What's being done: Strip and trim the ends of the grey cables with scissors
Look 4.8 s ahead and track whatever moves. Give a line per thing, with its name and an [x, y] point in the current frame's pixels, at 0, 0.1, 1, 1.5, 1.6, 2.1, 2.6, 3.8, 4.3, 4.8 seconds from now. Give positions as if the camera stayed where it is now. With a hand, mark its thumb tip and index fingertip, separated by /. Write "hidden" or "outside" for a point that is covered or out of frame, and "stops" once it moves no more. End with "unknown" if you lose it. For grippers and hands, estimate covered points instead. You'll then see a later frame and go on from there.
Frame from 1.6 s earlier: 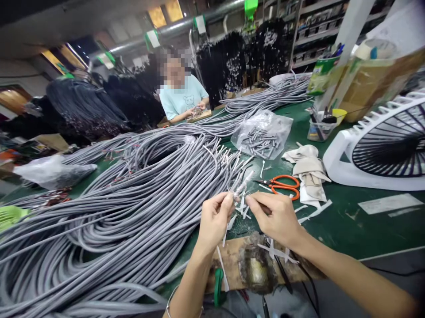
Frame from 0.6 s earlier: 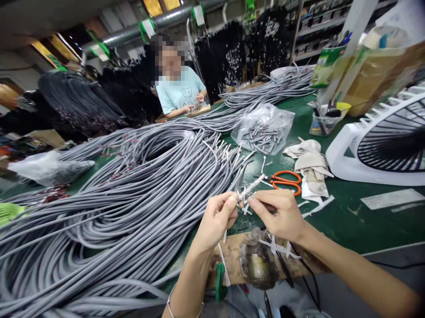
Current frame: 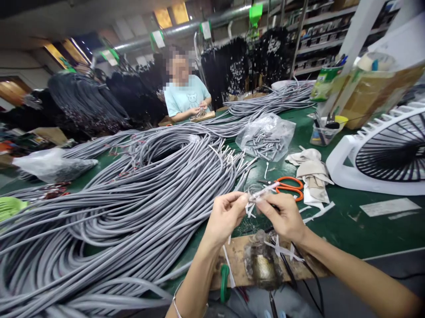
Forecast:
grey cable: [248, 200] [250, 200] [243, 199] [245, 198] [248, 198] [238, 192] [245, 195] [244, 197] stops
left hand: [251, 195]/[252, 205] [255, 198]/[255, 205] [243, 198]/[246, 207] [246, 204]/[248, 201] [248, 201]/[249, 202] [241, 194]/[243, 192] [246, 198]/[247, 196] [242, 201]/[246, 193] [248, 204]/[251, 196] [247, 202]/[252, 195]
right hand: [257, 203]/[261, 219] [259, 200]/[263, 218] [251, 185]/[253, 193] [258, 195]/[250, 195] [255, 197]/[253, 193] [269, 187]/[269, 191] [257, 195]/[257, 209] [259, 197]/[254, 195] [259, 196]/[255, 204] [265, 191]/[260, 196]

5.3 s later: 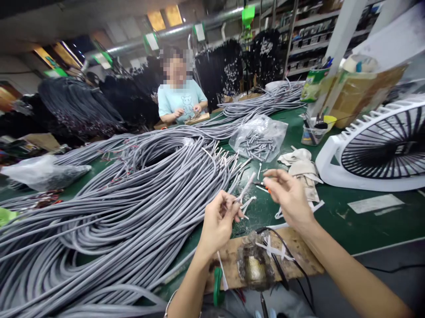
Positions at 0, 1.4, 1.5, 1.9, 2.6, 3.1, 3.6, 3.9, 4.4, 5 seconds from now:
grey cable: [237, 201] [227, 192] [230, 193] [236, 199] [236, 196] [236, 196] [225, 206] [232, 206] [240, 199] [230, 200]
left hand: [238, 203]/[232, 211] [230, 195]/[232, 190] [232, 196]/[234, 191] [238, 201]/[240, 195] [237, 200]/[237, 195] [241, 197]/[238, 200] [226, 190]/[226, 198] [230, 190]/[230, 201] [239, 199]/[239, 200] [230, 205]/[232, 200]
right hand: [268, 179]/[264, 176] [241, 198]/[242, 210] [242, 199]/[244, 212] [244, 196]/[243, 208] [238, 197]/[242, 196] [239, 193]/[240, 199] [234, 197]/[235, 201] [235, 198]/[238, 198] [247, 183]/[252, 189] [250, 194]/[249, 197]

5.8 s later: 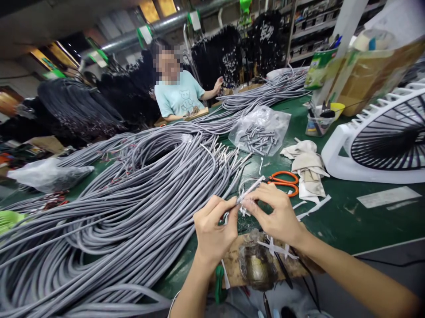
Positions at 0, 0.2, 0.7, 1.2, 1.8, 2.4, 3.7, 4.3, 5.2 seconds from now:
grey cable: [237, 202] [233, 203] [236, 200] [208, 192] [239, 209] [229, 206] [236, 204] [247, 209] [240, 203]
left hand: [237, 207]/[240, 202] [236, 205]/[239, 197] [235, 201]/[226, 209] [208, 190]/[217, 195] [238, 195]/[247, 212] [227, 191]/[237, 196] [241, 209]/[240, 199] [254, 215]/[261, 215] [236, 199]/[244, 216]
right hand: [245, 200]/[245, 205] [250, 202]/[249, 210] [250, 197]/[255, 189] [249, 197]/[249, 203] [250, 186]/[250, 188] [249, 200]/[252, 181] [249, 208]/[244, 211] [251, 197]/[251, 205] [247, 199]/[247, 204]

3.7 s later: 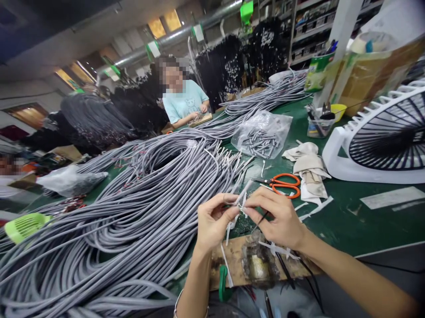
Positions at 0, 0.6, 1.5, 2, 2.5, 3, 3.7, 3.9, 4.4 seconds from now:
grey cable: [236, 204] [246, 208] [240, 204] [232, 200] [220, 197] [223, 190] [219, 197] stops
orange-handled scissors: [280, 184] [280, 184] [280, 184] [280, 184] [280, 184] [280, 184] [252, 198] [242, 199] [241, 207]
left hand: [241, 209]/[240, 199] [253, 214]/[259, 214] [236, 200]/[245, 216] [235, 201]/[241, 203] [223, 195]/[231, 191] [225, 192]/[226, 184] [220, 193]/[227, 199] [221, 193]/[223, 210] [220, 193]/[227, 194]
right hand: [248, 208]/[244, 210] [250, 198]/[250, 205] [247, 199]/[247, 204] [252, 198]/[255, 206] [247, 204]/[255, 213] [259, 210]/[256, 205] [256, 197]/[252, 192] [247, 195]/[244, 190] [235, 199]/[251, 207]

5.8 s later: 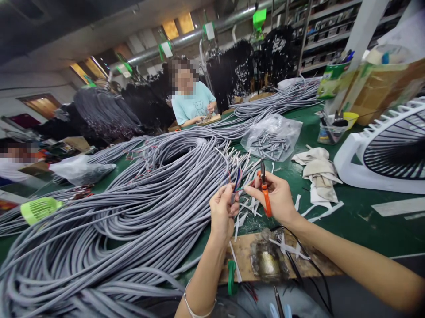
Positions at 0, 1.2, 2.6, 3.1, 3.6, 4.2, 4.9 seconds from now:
grey cable: [233, 194] [239, 200] [234, 219] [231, 273] [228, 308] hidden hidden
orange-handled scissors: [265, 190] [262, 195] hidden [274, 184] stops
left hand: [235, 186]/[235, 187] [244, 203]/[240, 202] [235, 214]/[238, 217] unknown

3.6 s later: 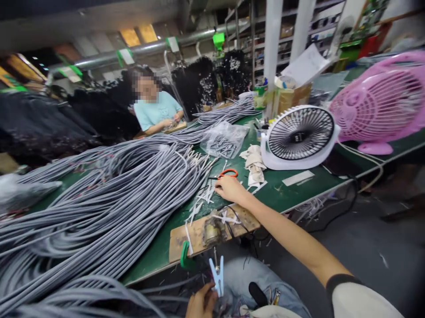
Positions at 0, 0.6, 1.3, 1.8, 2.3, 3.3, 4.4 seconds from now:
grey cable: hidden hidden [119, 221] [210, 180] [211, 186] [208, 190] [208, 188]
left hand: [216, 291]/[218, 283] [159, 268]/[163, 257] [124, 211]/[117, 207] [211, 180]/[217, 181] [212, 186]/[219, 190] [213, 186]/[216, 182] [212, 186]/[213, 183]
right hand: [217, 189]/[218, 189] [219, 198]/[219, 201] [220, 192]/[218, 194] [219, 173]/[218, 177] [212, 176]/[214, 182] [217, 182]/[217, 189] [218, 183]/[218, 190]

